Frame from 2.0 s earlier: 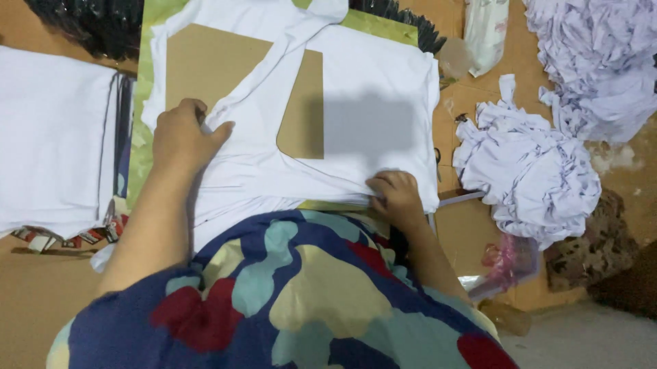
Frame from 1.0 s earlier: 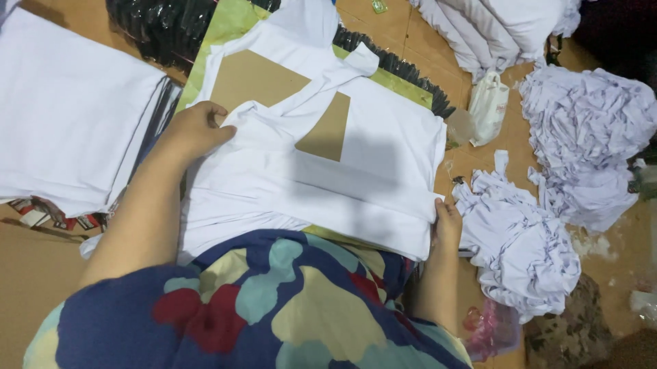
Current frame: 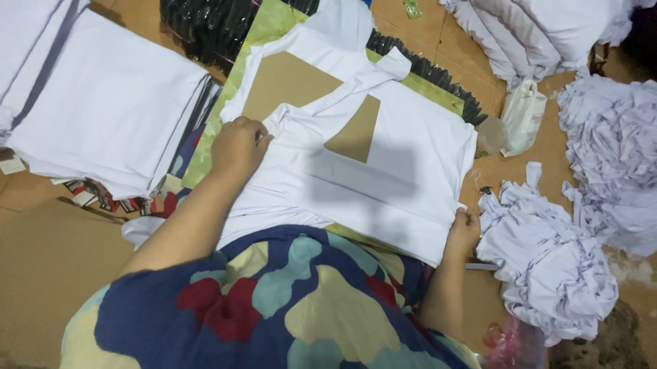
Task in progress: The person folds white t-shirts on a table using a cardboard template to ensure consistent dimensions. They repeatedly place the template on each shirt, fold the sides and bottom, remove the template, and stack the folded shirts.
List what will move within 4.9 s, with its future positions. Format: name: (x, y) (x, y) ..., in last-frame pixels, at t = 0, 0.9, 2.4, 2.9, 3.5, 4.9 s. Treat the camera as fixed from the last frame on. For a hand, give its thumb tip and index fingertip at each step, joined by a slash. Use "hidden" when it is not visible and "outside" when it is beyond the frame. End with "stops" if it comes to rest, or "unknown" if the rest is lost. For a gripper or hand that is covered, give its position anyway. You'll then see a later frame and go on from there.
white long-sleeved shirt: (339, 166) (344, 169) (338, 166) (328, 147) (347, 135) (334, 142)
left hand: (266, 139)/(263, 134) (260, 127)/(256, 99) (271, 151)/(290, 140) (269, 206)/(282, 188) (298, 167)/(294, 130) (282, 150)/(280, 141)
right hand: (463, 208)/(462, 209) (481, 207)/(477, 207) (464, 227)/(456, 209) (470, 256)/(456, 238) (363, 180)/(345, 174) (544, 43)/(556, 35)

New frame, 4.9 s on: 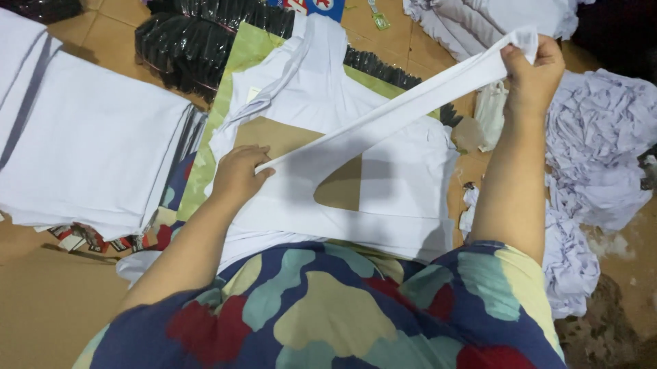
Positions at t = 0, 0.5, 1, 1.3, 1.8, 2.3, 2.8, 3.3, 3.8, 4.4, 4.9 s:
white long-sleeved shirt: (323, 159) (328, 164) (336, 179) (341, 179) (343, 176) (337, 172) (342, 181) (345, 182) (344, 182) (345, 182) (349, 186)
left hand: (272, 172)/(269, 163) (262, 175)/(270, 170) (254, 181)/(261, 178) (255, 184)/(263, 184) (268, 193)/(265, 186) (280, 167)/(279, 158) (278, 97)/(267, 83) (287, 83)/(270, 84) (285, 96)/(276, 83) (290, 81)/(262, 75) (285, 100)/(279, 103)
right hand: (508, 50)/(518, 43) (493, 153)/(491, 150) (454, 216)/(451, 213) (454, 221)/(445, 218) (414, 211)/(424, 189) (339, 149)/(339, 139) (336, 157)/(338, 138) stops

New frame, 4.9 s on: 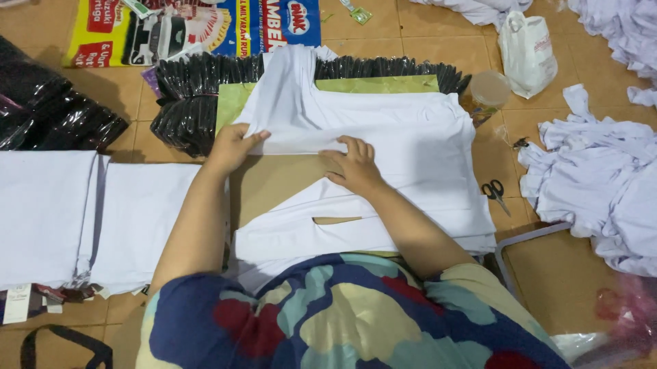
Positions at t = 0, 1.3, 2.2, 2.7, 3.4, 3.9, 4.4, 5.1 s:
white long-sleeved shirt: (351, 195) (341, 185) (309, 187) (298, 199) (339, 204) (342, 210) (349, 208) (354, 206)
left hand: (265, 137)/(261, 142) (258, 188)/(254, 193) (262, 190)/(256, 182) (261, 199)/(256, 187) (260, 212)/(255, 205) (264, 210)/(255, 209) stops
right hand: (327, 174)/(329, 156) (487, 176)/(491, 166) (286, 124)/(296, 118) (401, 139)/(393, 103) (529, 254)/(541, 256) (460, 182)/(471, 165) (456, 170)/(459, 156) (474, 170)/(474, 169)

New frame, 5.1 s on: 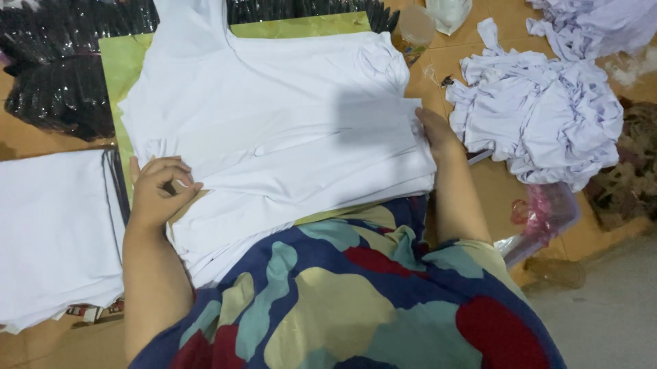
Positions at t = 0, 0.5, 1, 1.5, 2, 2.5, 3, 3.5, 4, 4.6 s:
white long-sleeved shirt: (303, 164) (282, 171) (280, 178) (231, 197) (215, 189) (226, 187) (239, 194) (237, 193) (235, 175) (254, 156)
left hand: (205, 187)/(189, 186) (203, 224)/(169, 154) (194, 209)/(166, 159) (194, 204)/(167, 161) (196, 201)/(181, 166) (205, 179)/(191, 144) (204, 176)/(168, 156) (202, 179)/(169, 158) (238, 215)/(238, 193) (244, 176)/(262, 168)
right hand: (414, 108)/(413, 108) (405, 126)/(410, 111) (425, 115)/(420, 94) (286, 127)/(290, 90) (241, 165)/(236, 141) (256, 174)/(249, 142) (266, 174)/(264, 138) (309, 145)/(319, 120) (294, 173)/(299, 148) (326, 160)/(317, 136)

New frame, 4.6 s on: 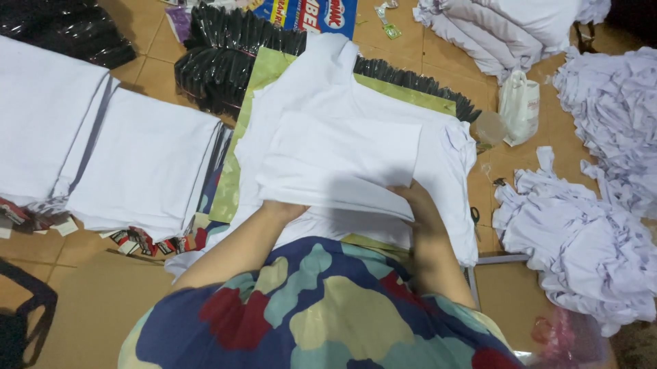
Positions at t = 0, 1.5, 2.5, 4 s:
white long-sleeved shirt: (339, 164) (142, 149) (153, 162) (153, 162)
white long-sleeved shirt: (375, 111) (375, 111) (375, 111) (369, 169)
left hand: (319, 178)/(333, 179) (123, 193)/(126, 183) (292, 180)/(280, 140) (327, 175)/(319, 150)
right hand: (392, 193)/(389, 172) (434, 177)/(398, 172) (420, 186)/(393, 177) (503, 235)/(493, 237)

